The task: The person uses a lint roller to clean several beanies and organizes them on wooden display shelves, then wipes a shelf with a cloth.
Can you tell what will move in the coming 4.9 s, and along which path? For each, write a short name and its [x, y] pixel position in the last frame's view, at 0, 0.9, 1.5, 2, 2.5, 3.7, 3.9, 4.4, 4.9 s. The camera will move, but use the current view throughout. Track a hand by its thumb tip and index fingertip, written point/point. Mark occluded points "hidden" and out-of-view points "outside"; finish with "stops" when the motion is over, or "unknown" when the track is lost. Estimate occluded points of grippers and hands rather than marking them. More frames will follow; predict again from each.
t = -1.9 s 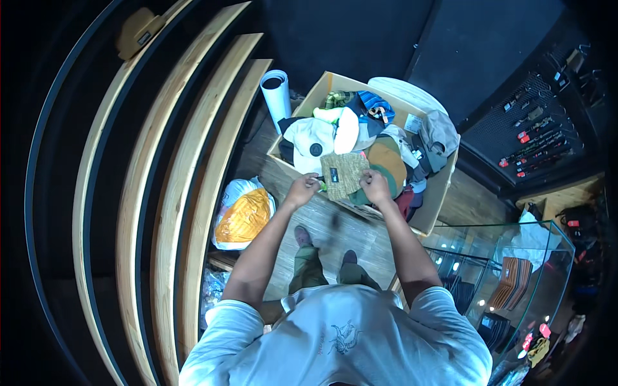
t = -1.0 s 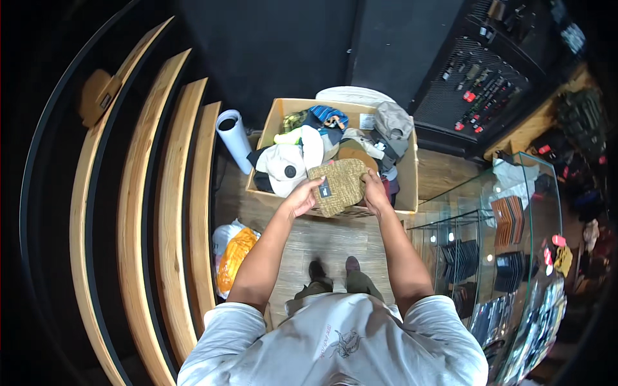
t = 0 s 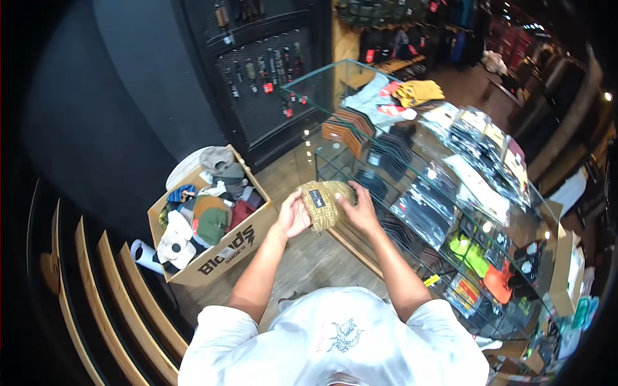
olive-tan knitted beanie: [326, 202] [398, 231] [395, 326] [394, 360] [404, 357] [453, 353] [457, 350] [443, 349] [436, 349]
small lint brush: hidden hidden [381, 384] [381, 384] [373, 379] outside [449, 351] [448, 382] [456, 364]
left hand: [300, 189]/[321, 191] [378, 227]/[391, 230] [397, 317]/[408, 312] [406, 350]/[411, 355] [410, 348]/[416, 347] [463, 339]/[458, 347] [461, 332]/[455, 345] [453, 334]/[447, 344] [451, 342]/[445, 350]
right hand: [335, 201]/[350, 183] [394, 254]/[405, 244] [406, 341]/[416, 336] [396, 369]/[396, 366] [370, 375]/[372, 382] [447, 385]/outside [439, 359]/[451, 364] [442, 375]/[447, 383] [449, 367]/[455, 371]

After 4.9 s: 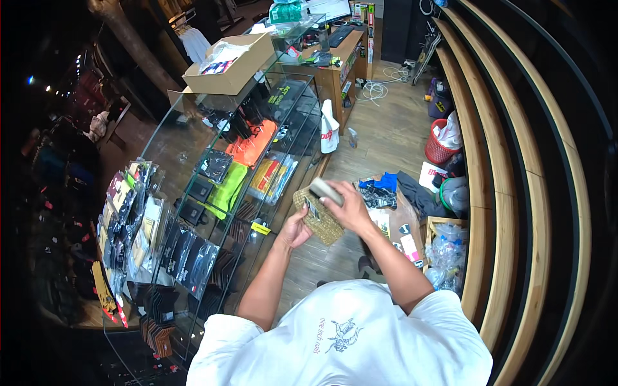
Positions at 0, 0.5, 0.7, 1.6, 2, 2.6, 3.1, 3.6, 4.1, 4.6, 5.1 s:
olive-tan knitted beanie: [318, 216] [329, 210] [323, 211] [309, 190] [314, 165] [314, 178] [310, 193] [318, 192] [312, 206] [308, 185] [309, 185]
small lint brush: [326, 191] [365, 173] [337, 182] [321, 166] [333, 154] [358, 159] [319, 172] [351, 155] [295, 181] [340, 177] [345, 204]
left hand: [305, 204]/[319, 201] [307, 204]/[318, 200] [307, 205]/[317, 201] [298, 212]/[290, 190] [282, 174]/[312, 163] [301, 181]/[315, 174] [305, 193]/[316, 185] [307, 196]/[316, 188] [305, 197]/[313, 190] [295, 186]/[309, 181] [294, 191]/[309, 186]
right hand: [334, 194]/[341, 180] [353, 181]/[360, 172] [341, 191]/[345, 179] [324, 164]/[319, 164] [337, 150]/[329, 143] [354, 173]/[362, 160] [326, 181]/[332, 164] [342, 164]/[350, 153] [308, 182]/[311, 163] [331, 189]/[339, 176] [344, 214]/[352, 204]

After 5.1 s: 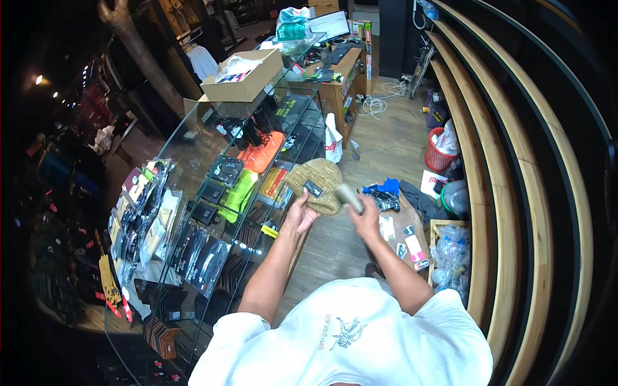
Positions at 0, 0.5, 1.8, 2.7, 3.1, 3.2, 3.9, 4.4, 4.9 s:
olive-tan knitted beanie: [316, 184] [340, 212] [395, 240] [426, 264] [437, 269] [437, 269] [430, 252] [443, 212] [468, 195]
small lint brush: [350, 198] [353, 227] hidden [401, 251] stops
crumpled clear plastic bag: hidden hidden [444, 293] [444, 293] [441, 294] [440, 297] [445, 278] [417, 251] [439, 237]
left hand: [302, 189]/[316, 186] [334, 212]/[343, 214] [386, 240]/[377, 235] [420, 264]/[428, 260] [429, 268]/[436, 263] [428, 267]/[434, 263] [425, 250]/[431, 244] [438, 242]/[450, 237] [452, 203]/[451, 168]
right hand: [349, 207]/[356, 198] [357, 236]/[365, 227] [405, 242]/[405, 242] [433, 294]/[442, 297] [439, 290]/[451, 289] [438, 292]/[447, 291] [441, 285]/[447, 279] [434, 241]/[439, 236] [465, 213]/[463, 202]

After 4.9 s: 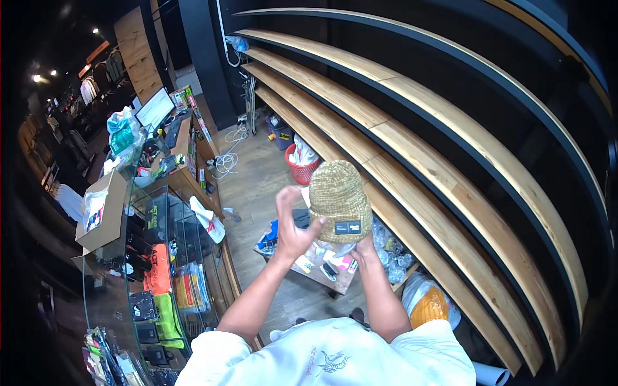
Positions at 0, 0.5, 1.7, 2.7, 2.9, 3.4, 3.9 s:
olive-tan knitted beanie: [339, 200] [319, 193] [319, 202] [339, 200] [352, 208] [405, 236] [480, 280]
left hand: [326, 221]/[305, 193] [316, 206]/[322, 200] [310, 203]/[299, 190] [315, 222]/[324, 222] [322, 223]/[330, 219] [373, 241]/[381, 239] [451, 279]/[454, 272]
right hand: [349, 213]/[341, 204] [335, 200]/[324, 193] [337, 216]/[327, 210] [351, 217]/[341, 209] [361, 229]/[354, 222] [416, 259]/[407, 249] [494, 300]/[484, 288]

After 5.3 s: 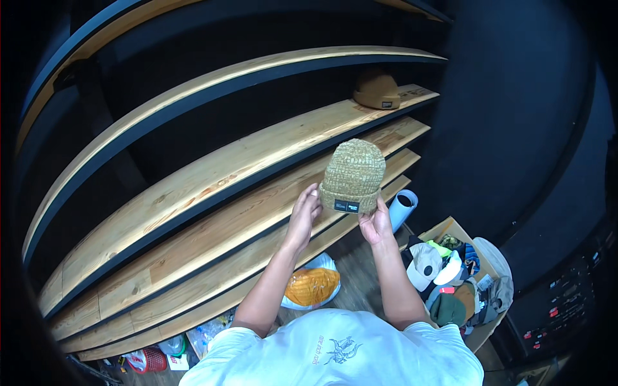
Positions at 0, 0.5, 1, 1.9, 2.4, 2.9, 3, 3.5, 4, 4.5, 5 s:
olive-tan knitted beanie: [352, 176] [351, 107] [341, 103] [333, 102] [328, 102] [319, 104] stops
brown beanie with black label: [377, 91] [377, 91] [377, 91] [377, 91] [377, 91] [377, 91] [377, 91] [360, 96] [356, 97] [338, 77] [338, 77]
left hand: [317, 193]/[317, 184] [353, 123]/[326, 91] [336, 112]/[306, 94] [331, 88]/[316, 85] [328, 105]/[297, 90] [306, 107]/[288, 95] [334, 106]/[329, 94] [379, 106]/[357, 91] [368, 107]/[347, 92] [250, 213]/[234, 197] outside
right hand: [380, 191]/[369, 185] [374, 117]/[358, 118] [351, 118]/[364, 98] [330, 109]/[344, 86] [335, 122]/[342, 89] [353, 102]/[358, 91] [381, 96]/[387, 91] [382, 106]/[389, 89] [392, 102]/[398, 96] [302, 167]/[298, 156] [208, 349]/[201, 341]

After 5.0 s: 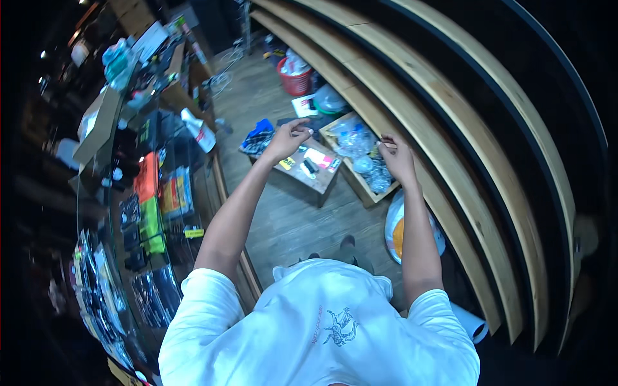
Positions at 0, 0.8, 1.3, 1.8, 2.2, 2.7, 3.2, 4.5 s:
small lint brush: [309, 167] [309, 167] [318, 175] [269, 156] [199, 207] [254, 377] outside outside
left hand: [312, 133]/[310, 121] [255, 171]/[253, 169] [258, 187]/[258, 185] [231, 199]/[229, 199] [203, 271]/[198, 271] outside outside outside
right hand: [380, 144]/[385, 136] [306, 161]/[308, 157] [317, 181]/[323, 166] [271, 163]/[266, 149] [206, 214]/[189, 203] [262, 375]/[243, 381] outside outside

